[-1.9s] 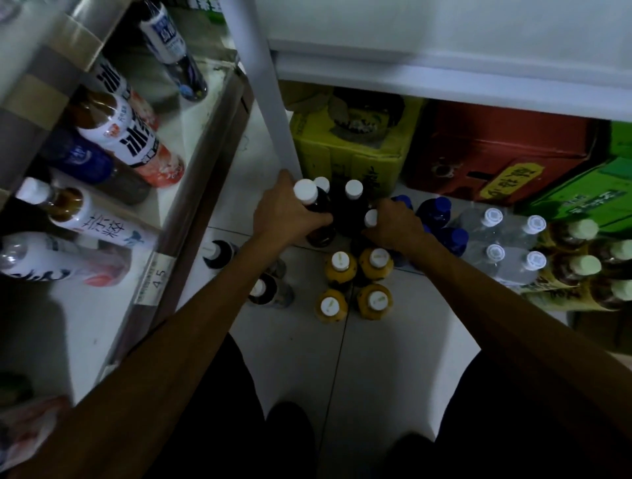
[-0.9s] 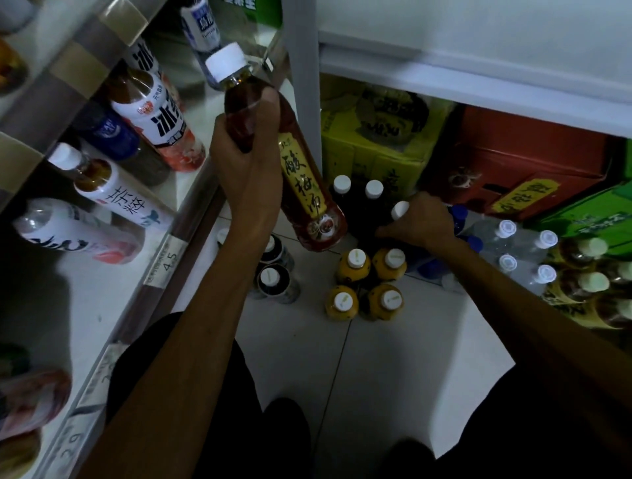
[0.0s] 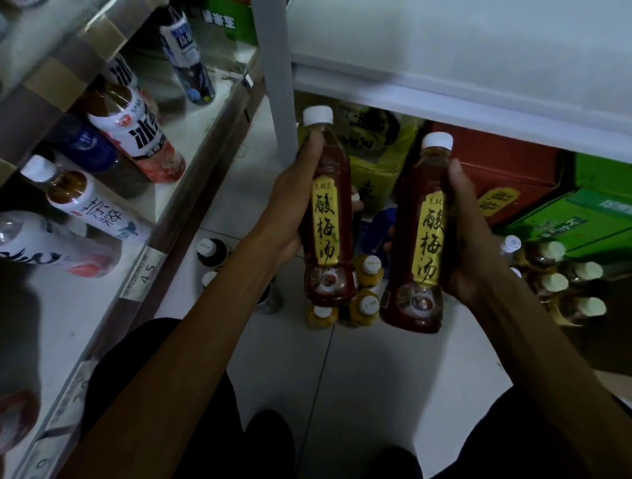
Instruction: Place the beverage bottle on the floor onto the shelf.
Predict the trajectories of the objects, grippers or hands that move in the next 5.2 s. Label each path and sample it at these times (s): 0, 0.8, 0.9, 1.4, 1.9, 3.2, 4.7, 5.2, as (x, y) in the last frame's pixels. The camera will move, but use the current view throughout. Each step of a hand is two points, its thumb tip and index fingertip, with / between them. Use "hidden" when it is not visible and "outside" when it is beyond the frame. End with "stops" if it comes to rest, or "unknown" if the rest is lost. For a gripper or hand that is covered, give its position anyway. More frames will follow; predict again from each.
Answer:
dark red plum drink bottle with yellow label: (327, 212) (303, 278) (290, 295) hidden hidden hidden hidden hidden
dark red plum drink bottle with yellow label: (423, 237) (387, 305) (383, 314) hidden hidden hidden hidden hidden
left hand: (324, 136)/(345, 172) (345, 256)/(341, 255) (353, 291)/(326, 264) unknown
right hand: (447, 169)/(394, 204) (358, 263)/(348, 274) (336, 297)/(346, 283) unknown

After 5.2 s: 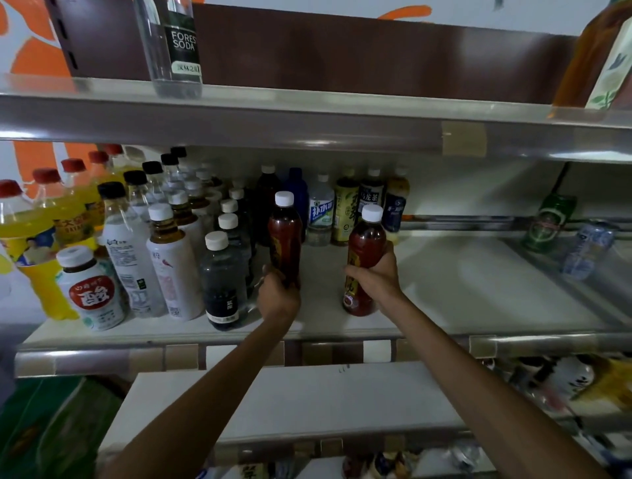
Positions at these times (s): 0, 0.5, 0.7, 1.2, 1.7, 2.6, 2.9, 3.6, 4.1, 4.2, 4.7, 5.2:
dark red plum drink bottle with yellow label: (284, 240) (278, 222) (273, 214) (268, 209) (270, 187) stops
dark red plum drink bottle with yellow label: (364, 262) (365, 259) (364, 259) (364, 258) (364, 261) (273, 229) (269, 229) (263, 227) stops
left hand: (295, 280)/(281, 276) (281, 258)/(277, 260) (279, 249)/(266, 245) (281, 246)/(256, 235) (304, 291)/(296, 283) (289, 292)/(288, 306) (290, 291)/(289, 305) (291, 290)/(290, 305) (293, 291)/(290, 305) (293, 292)/(291, 306) (292, 292)/(291, 306) (297, 308)/(292, 312)
right hand: (341, 268)/(366, 244) (343, 268)/(367, 240) (343, 269)/(367, 241) (343, 270)/(366, 242) (347, 297)/(365, 259) (262, 255)/(281, 233) (263, 242)/(278, 232) (249, 273)/(267, 251) (254, 274)/(270, 251) (254, 274)/(273, 246) (283, 268)/(293, 247) (305, 293)/(306, 279)

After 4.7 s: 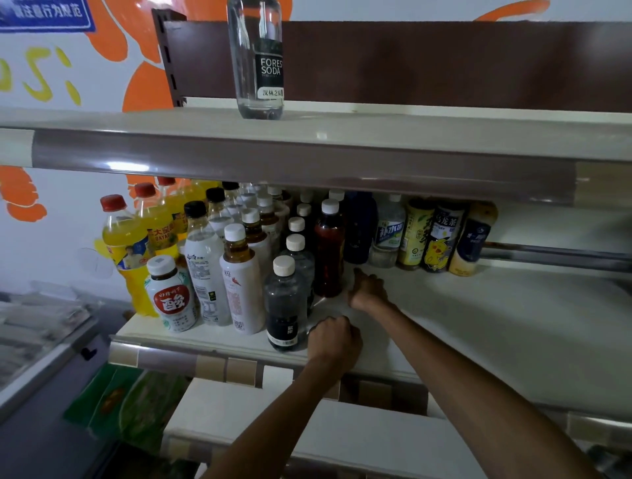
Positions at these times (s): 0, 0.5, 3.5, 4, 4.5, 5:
left hand: (352, 321)/(350, 336) (357, 342)/(351, 343) outside outside outside outside
right hand: (344, 290)/(355, 268) (366, 324)/(368, 307) outside outside outside outside

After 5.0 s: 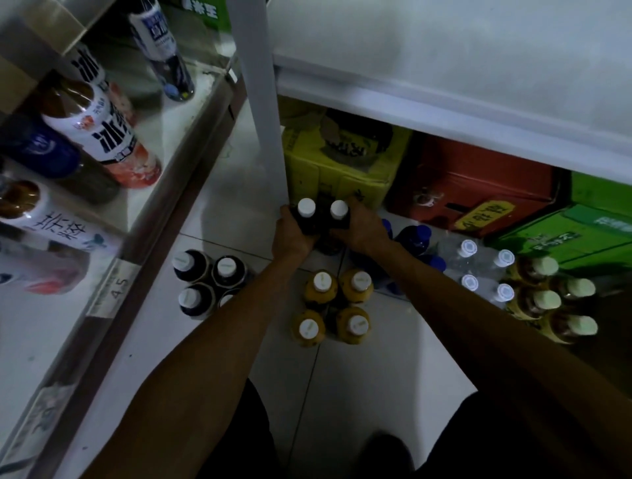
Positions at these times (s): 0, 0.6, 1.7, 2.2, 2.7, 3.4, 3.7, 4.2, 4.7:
dark red plum drink bottle with yellow label: (310, 225) (296, 189) (225, 210) (242, 207) (262, 231) (248, 354) (217, 451) hidden hidden
dark red plum drink bottle with yellow label: (336, 227) (334, 227) (320, 192) (336, 243) (356, 252) (335, 361) (351, 434) hidden hidden
left hand: (323, 231)/(297, 215) (325, 192)/(281, 174) (189, 142)/(221, 160) (254, 181)/(265, 180) (283, 216)/(285, 202) (298, 355)/(259, 299) (296, 432)/(237, 359) unknown
right hand: (329, 229)/(342, 207) (323, 232)/(350, 194) (307, 206)/(328, 168) (286, 240)/(302, 223) (319, 244)/(327, 236) (296, 356)/(303, 320) (301, 430)/(318, 376) unknown

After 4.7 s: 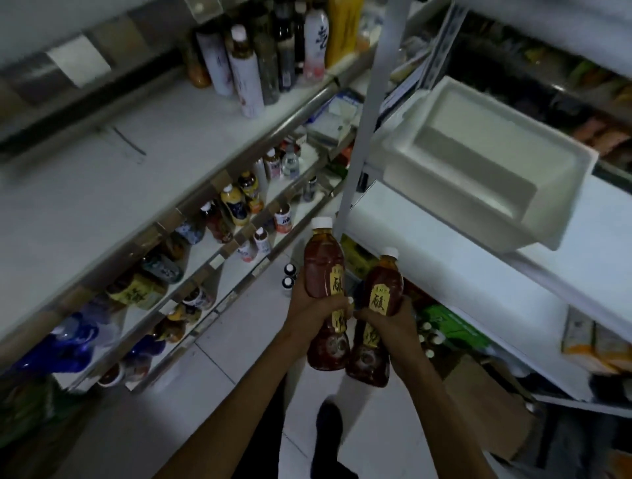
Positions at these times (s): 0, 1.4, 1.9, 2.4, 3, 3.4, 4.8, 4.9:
dark red plum drink bottle with yellow label: (326, 295) outside outside outside outside outside outside outside
dark red plum drink bottle with yellow label: (376, 318) outside outside outside outside outside outside outside
left hand: (354, 304)/(335, 269) outside outside outside outside outside outside outside
right hand: (351, 313)/(377, 294) outside outside outside outside outside outside outside

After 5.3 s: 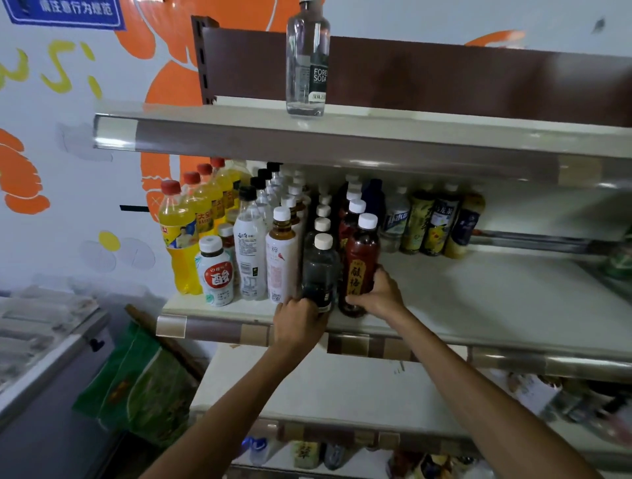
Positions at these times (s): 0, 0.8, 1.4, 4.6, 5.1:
left hand: (326, 305)/(314, 315) (324, 311)/(312, 314) (321, 310)/(308, 316) outside outside
right hand: (345, 298)/(363, 272) (340, 311)/(357, 284) (371, 332)/(382, 312) outside outside

